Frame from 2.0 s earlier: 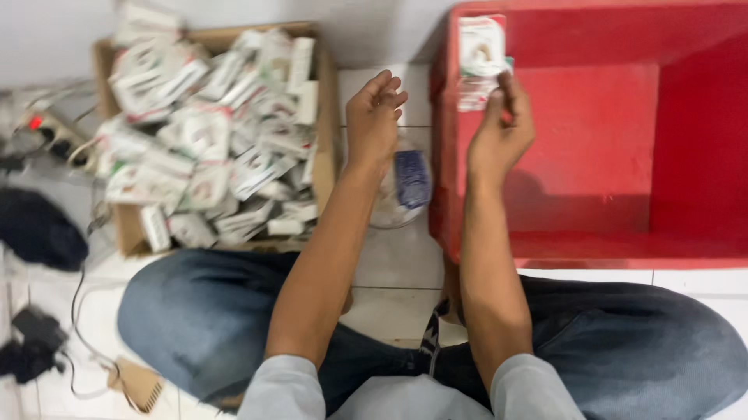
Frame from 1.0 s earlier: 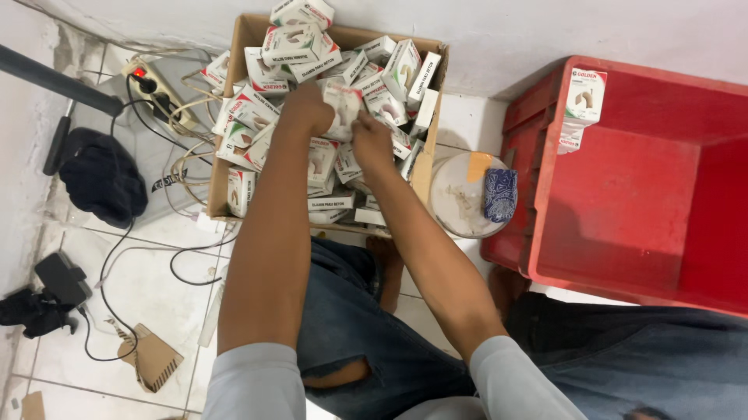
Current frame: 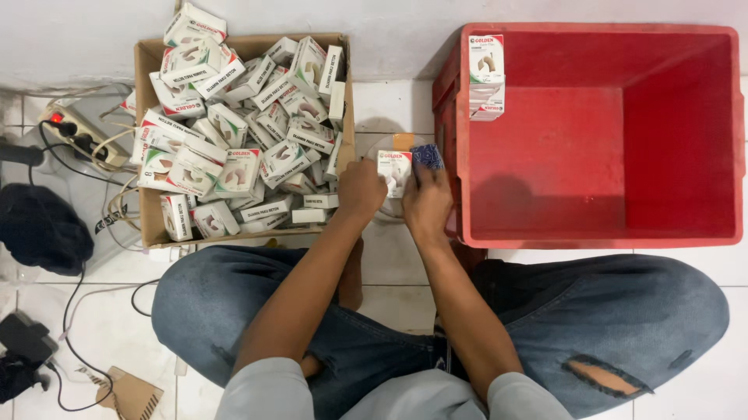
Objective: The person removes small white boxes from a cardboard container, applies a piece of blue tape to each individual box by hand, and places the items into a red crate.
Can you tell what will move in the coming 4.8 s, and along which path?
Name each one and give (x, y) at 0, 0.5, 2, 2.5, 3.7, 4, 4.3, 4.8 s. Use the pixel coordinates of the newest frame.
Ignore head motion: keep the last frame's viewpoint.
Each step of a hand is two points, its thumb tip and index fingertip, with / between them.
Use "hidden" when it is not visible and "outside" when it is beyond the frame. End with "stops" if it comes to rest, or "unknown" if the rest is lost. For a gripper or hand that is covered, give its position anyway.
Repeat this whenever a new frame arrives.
blue patterned cloth: (427, 157) (431, 161) (414, 165) (415, 172) (417, 159) (415, 175) stops
left hand: (379, 176)/(372, 180) (401, 204)/(393, 151) (394, 177)/(392, 146) stops
right hand: (411, 177)/(417, 164) (427, 167)/(436, 157) (405, 162)/(419, 160) (407, 171)/(419, 167) (408, 158)/(422, 152) (406, 173)/(417, 168) stops

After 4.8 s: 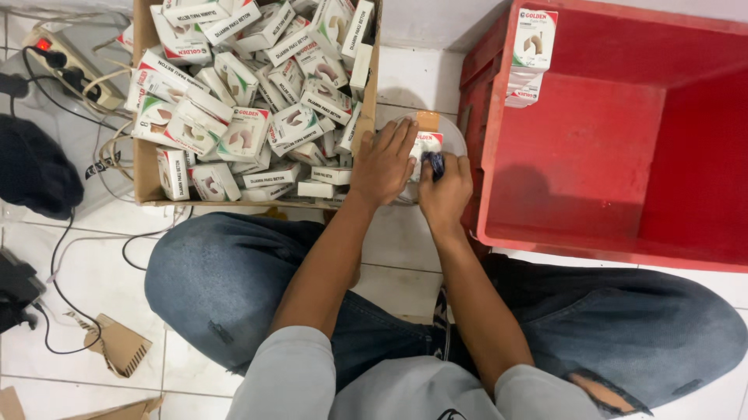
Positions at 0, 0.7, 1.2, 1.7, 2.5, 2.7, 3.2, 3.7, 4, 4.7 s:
small white cable-clip box: (424, 155) (425, 159) (409, 163) (410, 162) (425, 158) (420, 154) (421, 152) (430, 155) (441, 160) (433, 153)
blue patterned cloth: (435, 165) (451, 147) (424, 150) (429, 141) (443, 176) (429, 153) (424, 152) (460, 151) (460, 162) (446, 161)
left hand: (413, 160)/(416, 125) (423, 193)/(414, 132) (411, 187)/(401, 149) (414, 189)/(403, 148) (414, 200)/(418, 121) (418, 182)/(412, 111) (416, 182)/(414, 116) (423, 185)/(424, 126) (444, 197)/(443, 127) (436, 176)/(439, 126)
right hand: (427, 162)/(439, 158) (447, 148)/(458, 143) (417, 154)/(429, 145) (422, 144)/(434, 135) (442, 170)/(448, 161) (424, 152)/(432, 145) (422, 156)/(429, 145) (459, 147)/(465, 142) (460, 158)/(464, 147) (436, 158)/(447, 152)

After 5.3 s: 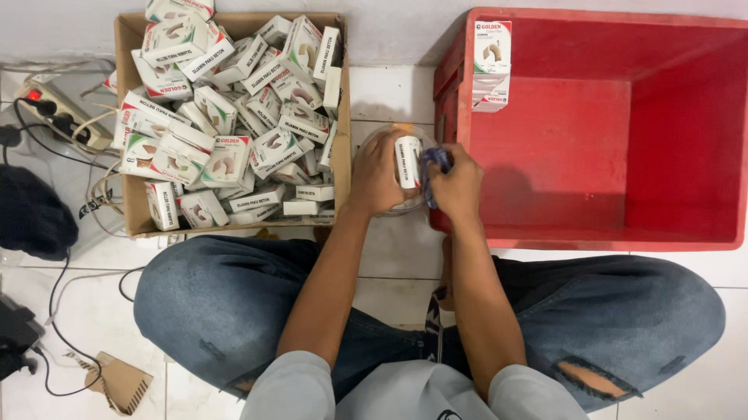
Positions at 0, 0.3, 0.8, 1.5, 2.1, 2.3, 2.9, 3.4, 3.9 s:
blue patterned cloth: (434, 166) (404, 167) (408, 166) (415, 147) (411, 167) (412, 149) (408, 158) (395, 173) (397, 182)
left hand: (417, 194)/(402, 131) (391, 193)/(378, 142) (395, 196)/(381, 143) (400, 194)/(381, 143) (397, 194)/(382, 144) (399, 195)/(382, 143) (398, 197)/(380, 145) (391, 196)/(379, 145) (385, 190)/(379, 143)
right hand: (433, 160)/(441, 149) (398, 169)/(409, 160) (402, 167)/(416, 160) (409, 145)/(425, 142) (405, 165)/(422, 162) (407, 145)/(424, 145) (402, 155)/(421, 153) (391, 168)/(406, 163) (390, 178)/(408, 171)

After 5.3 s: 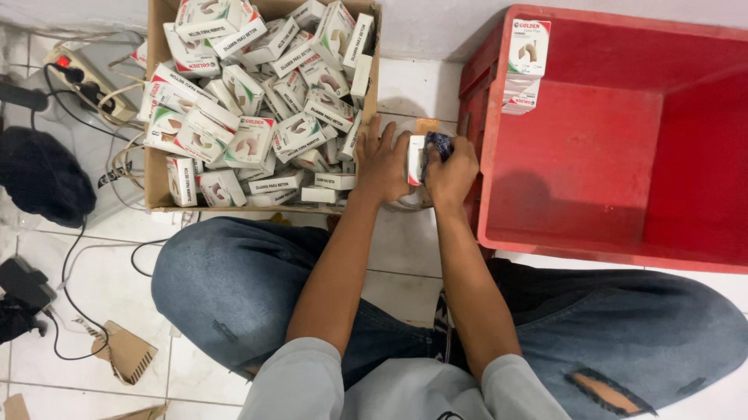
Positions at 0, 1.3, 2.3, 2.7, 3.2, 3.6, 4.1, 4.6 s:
small white cable-clip box: (416, 160) (416, 153) (472, 119) (573, 115) (543, 91) (537, 79) (539, 85) (539, 85)
blue patterned cloth: (437, 147) (447, 148) (459, 155) stops
left hand: (412, 191)/(410, 137) (393, 149)/(389, 143) (457, 153)/(472, 73) (546, 140)/(557, 115) (525, 114)/(523, 117) (530, 111)/(522, 108) (537, 121)/(517, 113) (511, 34)/(502, 12)
right hand: (431, 145)/(448, 143) (447, 163)/(473, 125) (490, 157)/(487, 109) (584, 147)/(594, 108) (558, 115)/(558, 85) (550, 104)/(548, 76) (575, 105)/(583, 70) (599, 43)/outside

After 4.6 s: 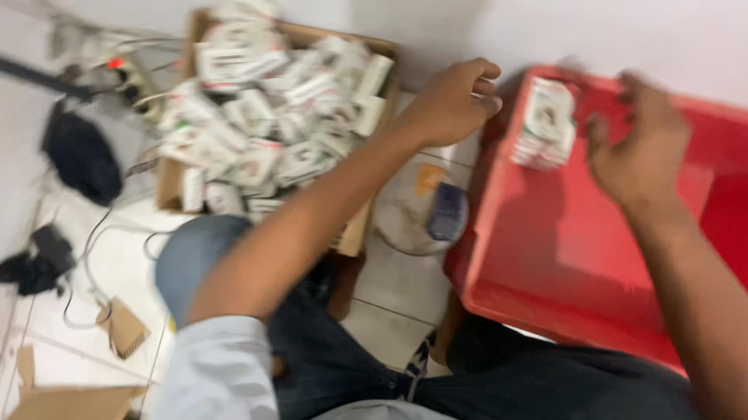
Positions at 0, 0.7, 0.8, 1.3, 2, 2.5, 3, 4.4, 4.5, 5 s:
small white cable-clip box: (214, 152) (214, 152) (214, 152) (203, 154) (312, 109) (419, 198) (415, 204) stops
left hand: (497, 100)/(496, 74) (156, 178)/(146, 165) (173, 176)/(167, 168) (181, 174)/(182, 163) (321, 154)/(256, 67) (402, 230)/(427, 174) (392, 228)/(425, 183) (408, 230)/(416, 180) (406, 233)/(418, 180) (402, 233)/(416, 176)
right hand: (600, 120)/(625, 76) (238, 173)/(206, 153) (232, 171)/(194, 155) (213, 159)/(187, 154) (281, 156)/(285, 130) (400, 241)/(409, 229) (441, 215)/(461, 195) (431, 200)/(449, 204) (433, 193)/(452, 198) (428, 204)/(444, 209)

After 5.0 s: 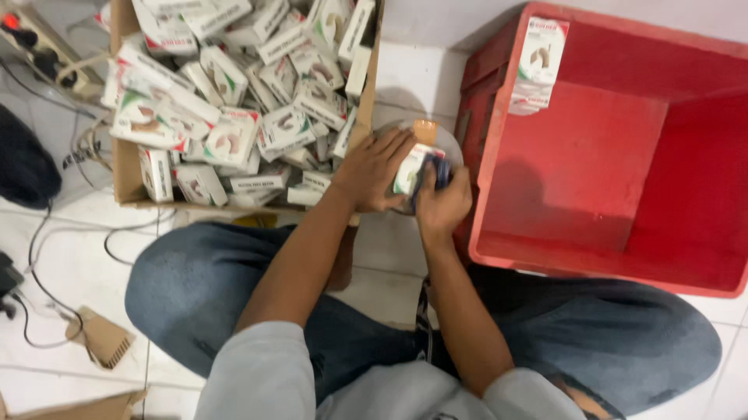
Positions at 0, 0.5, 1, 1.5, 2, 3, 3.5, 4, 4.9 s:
blue patterned cloth: (436, 173) (437, 183) (436, 180) (439, 170) (443, 170) (435, 184) (442, 172) (445, 164) (415, 169)
right hand: (430, 167)/(447, 170) (428, 177)/(444, 182) (428, 175)/(445, 179) (430, 165)/(447, 169) (433, 166)/(450, 170) (426, 180)/(444, 185) (435, 166)/(452, 171) (437, 160)/(454, 165) (409, 169)/(427, 170)

